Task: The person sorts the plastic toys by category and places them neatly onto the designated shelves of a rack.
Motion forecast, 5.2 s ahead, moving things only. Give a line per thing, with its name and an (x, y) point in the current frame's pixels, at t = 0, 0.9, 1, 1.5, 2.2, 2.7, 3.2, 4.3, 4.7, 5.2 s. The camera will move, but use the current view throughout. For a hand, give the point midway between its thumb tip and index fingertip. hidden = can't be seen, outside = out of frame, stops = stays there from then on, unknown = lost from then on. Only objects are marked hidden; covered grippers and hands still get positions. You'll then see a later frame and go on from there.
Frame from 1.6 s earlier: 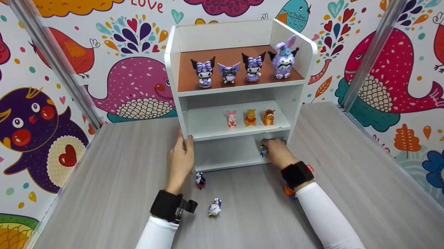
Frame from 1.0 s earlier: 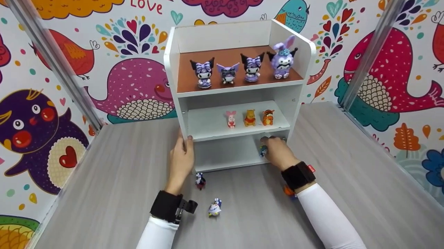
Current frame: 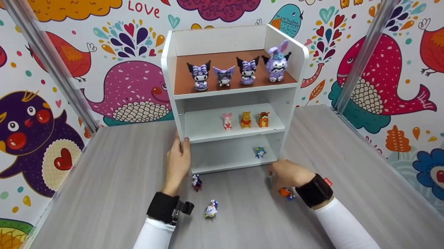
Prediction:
orange-haired small figurine: (287, 193) (283, 190) (280, 189) (264, 183) (262, 179) (260, 178) (254, 163) (246, 152) stops
right hand: (274, 187) (271, 187) (269, 185) (258, 181) (265, 183) (259, 185) (249, 166) (244, 154) stops

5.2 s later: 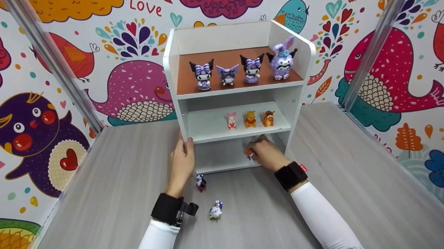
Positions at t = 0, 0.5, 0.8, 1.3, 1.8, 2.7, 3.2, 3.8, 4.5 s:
white and grey small figurine: (216, 210) (216, 210) (216, 210) (216, 210) (216, 212) (223, 191) (231, 179) (235, 167) (236, 161)
right hand: (250, 156) (250, 156) (248, 157) (222, 192) (217, 214) (223, 195) (227, 185) (229, 173) (233, 161)

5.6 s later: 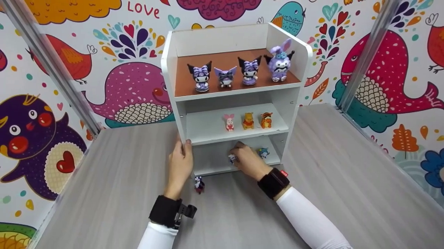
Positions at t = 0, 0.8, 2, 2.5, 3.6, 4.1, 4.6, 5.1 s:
black and purple small figurine: (199, 185) (199, 185) (199, 185) (199, 185) (204, 187) (210, 171) (215, 158) (215, 161)
left hand: (189, 147) (189, 147) (188, 143) (189, 145) (184, 138) stops
right hand: (232, 161) (232, 161) (218, 167) (198, 191) (203, 191) (208, 178) (211, 161) (214, 163)

